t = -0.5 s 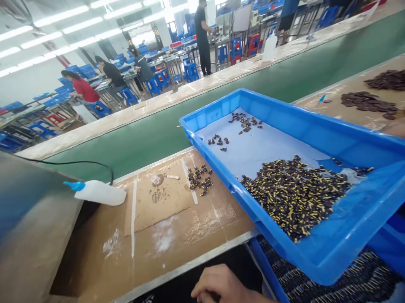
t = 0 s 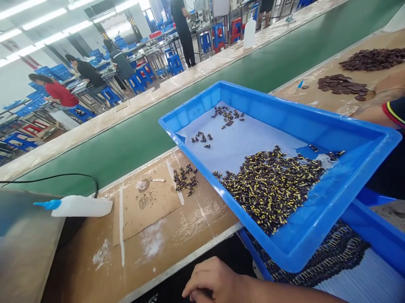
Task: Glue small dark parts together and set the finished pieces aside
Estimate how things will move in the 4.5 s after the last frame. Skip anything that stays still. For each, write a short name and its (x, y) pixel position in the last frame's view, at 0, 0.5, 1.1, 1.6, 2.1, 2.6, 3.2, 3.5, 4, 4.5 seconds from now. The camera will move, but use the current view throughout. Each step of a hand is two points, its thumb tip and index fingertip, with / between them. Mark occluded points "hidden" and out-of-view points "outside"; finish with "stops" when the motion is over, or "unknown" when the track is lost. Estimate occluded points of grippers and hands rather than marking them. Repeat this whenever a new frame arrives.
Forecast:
small dark round shell piece: hidden hidden (133, 210) (133, 208) (131, 207) (123, 210) (121, 216) (123, 215) (118, 217) (113, 217)
small dark part with yellow markings: hidden (174, 192) (168, 183) (142, 195) (130, 207) (128, 208) (132, 207) (132, 207) (132, 209) (136, 205)
right hand: (195, 295)/(182, 300) (178, 195)/(174, 193) (168, 187)/(166, 187) (140, 197)/(142, 194) (128, 207)/(131, 207) (127, 208)/(132, 205) (129, 210)/(138, 205) (129, 210)/(137, 206) (128, 211)/(137, 206) (132, 209)/(140, 202)

